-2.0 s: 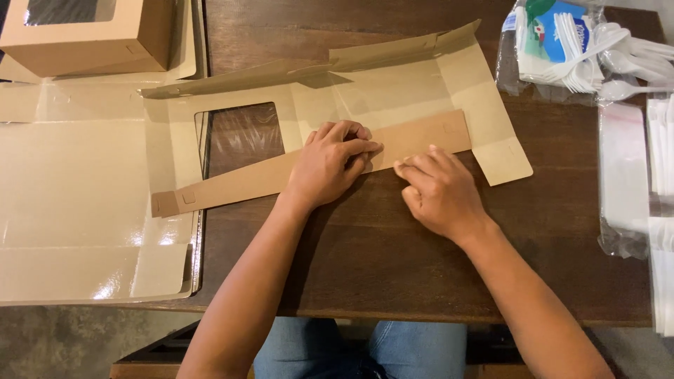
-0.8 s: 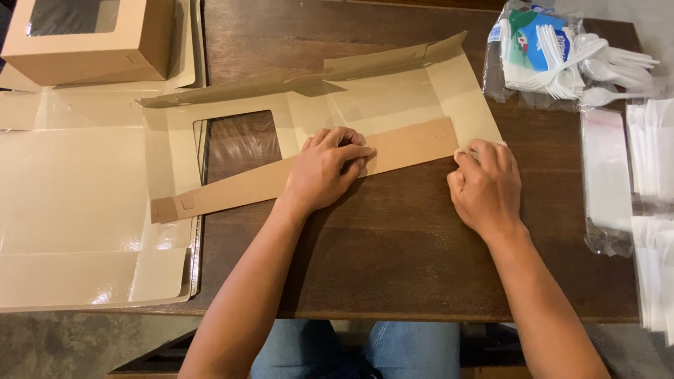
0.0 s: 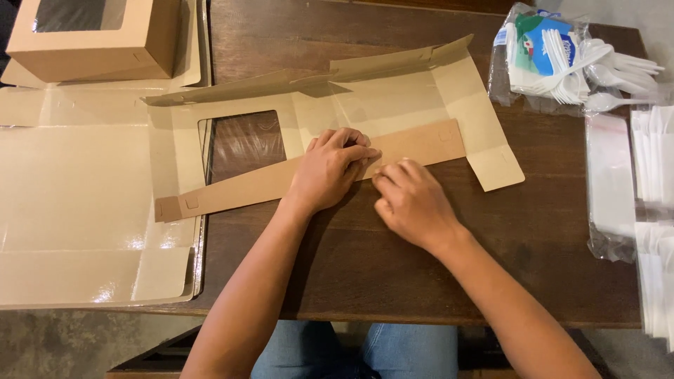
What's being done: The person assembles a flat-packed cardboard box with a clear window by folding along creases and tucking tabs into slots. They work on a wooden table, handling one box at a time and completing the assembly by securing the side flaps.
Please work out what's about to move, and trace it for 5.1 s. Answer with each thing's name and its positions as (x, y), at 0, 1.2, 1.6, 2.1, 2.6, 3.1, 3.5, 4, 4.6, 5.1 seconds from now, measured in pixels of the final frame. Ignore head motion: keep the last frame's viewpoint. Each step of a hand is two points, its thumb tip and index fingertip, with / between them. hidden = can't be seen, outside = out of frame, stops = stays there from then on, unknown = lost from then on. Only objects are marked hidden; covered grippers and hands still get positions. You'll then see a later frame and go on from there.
left hand: (365, 160)/(373, 157) (361, 161)/(373, 157) (361, 160)/(373, 157) (361, 160)/(371, 156) (358, 159)/(374, 156) (358, 160)/(373, 157) (357, 155)/(372, 155) (357, 154)/(371, 156) (360, 160)/(369, 147) (393, 173)/(406, 165)
right hand: (385, 194)/(377, 184) (460, 177)/(446, 162) (434, 181)/(424, 164) (374, 199)/(362, 185) (378, 195)/(365, 186) (447, 178)/(434, 167) (448, 177)/(441, 159) (370, 200)/(361, 182) (454, 178)/(441, 167) (500, 200)/(485, 162)

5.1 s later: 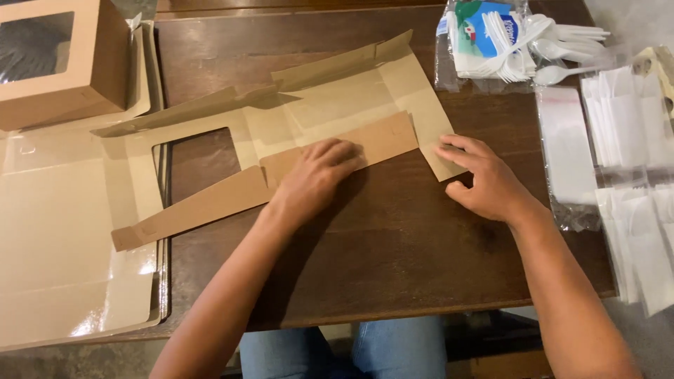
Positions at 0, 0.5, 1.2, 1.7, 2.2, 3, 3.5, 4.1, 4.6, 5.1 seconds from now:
left hand: (348, 174)/(361, 164) (441, 186)/(422, 144) (427, 131)/(415, 108) (420, 137)/(421, 119) (409, 131)/(417, 128) stops
right hand: (457, 186)/(437, 150) (466, 172)/(454, 144) (448, 128)/(458, 100) (443, 134)/(447, 110) (454, 152)/(444, 141) (452, 158)/(439, 149) (471, 148)/(458, 137) (453, 156)/(437, 143) (453, 156)/(436, 148) (472, 148)/(459, 138)

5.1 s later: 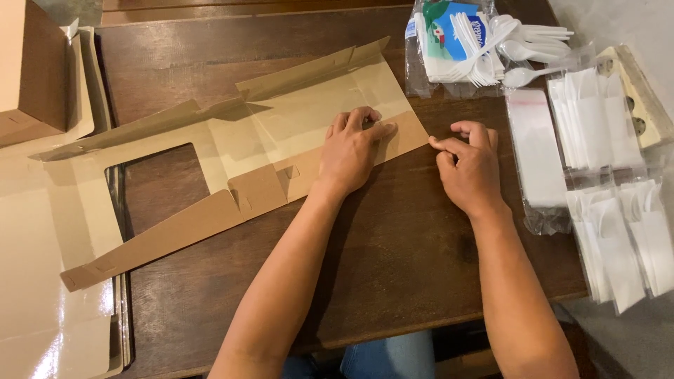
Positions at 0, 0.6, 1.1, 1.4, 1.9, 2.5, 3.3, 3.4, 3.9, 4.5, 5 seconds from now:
unassembled cardboard box with clear window: (258, 142) (258, 140) (258, 141) (257, 141) (258, 142) (262, 147) (308, 183) (305, 182) (307, 139) (289, 145) (298, 135)
left hand: (378, 136)/(390, 134) (380, 138)/(390, 134) (378, 139)/(389, 134) (379, 137)/(390, 133) (379, 138)/(390, 131) (390, 149)/(386, 135) (413, 272)/(425, 253) (405, 278)/(415, 258) (293, 258)/(287, 242) (235, 236)/(238, 229) (247, 244)/(259, 235)
right hand: (446, 153)/(433, 144) (415, 168)/(399, 159) (436, 158)/(421, 153) (446, 153)/(432, 146) (421, 165)/(401, 160) (463, 146)/(447, 134) (451, 202)/(455, 169) (452, 206)/(451, 182) (435, 220)/(434, 208) (393, 207)/(389, 178) (424, 178)/(416, 160)

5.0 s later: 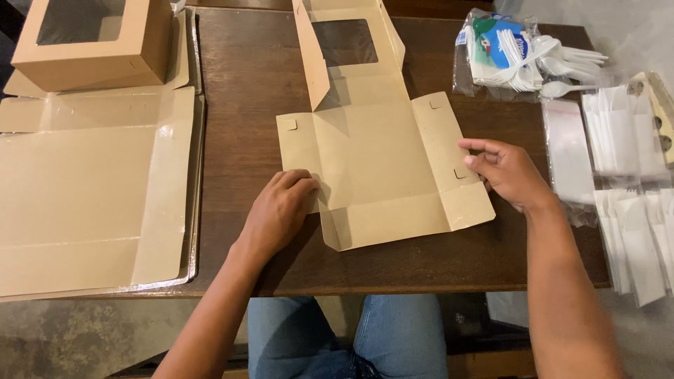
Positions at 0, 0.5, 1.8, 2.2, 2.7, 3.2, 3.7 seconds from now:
unassembled cardboard box with clear window: (362, 107) (364, 109) (329, 65) (336, 61) (340, 59) (338, 63) (338, 57)
left hand: (305, 195)/(316, 189) (330, 240)/(323, 196) (309, 140)/(276, 108) (303, 132)/(279, 96) (359, 143)/(366, 127) (353, 150)/(355, 147) (414, 137)/(394, 138)
right hand: (466, 160)/(458, 146) (480, 172)/(468, 161) (416, 120)/(412, 122) (410, 114)/(412, 117) (403, 113)/(406, 120) (414, 132)/(408, 133) (408, 138)/(406, 116)

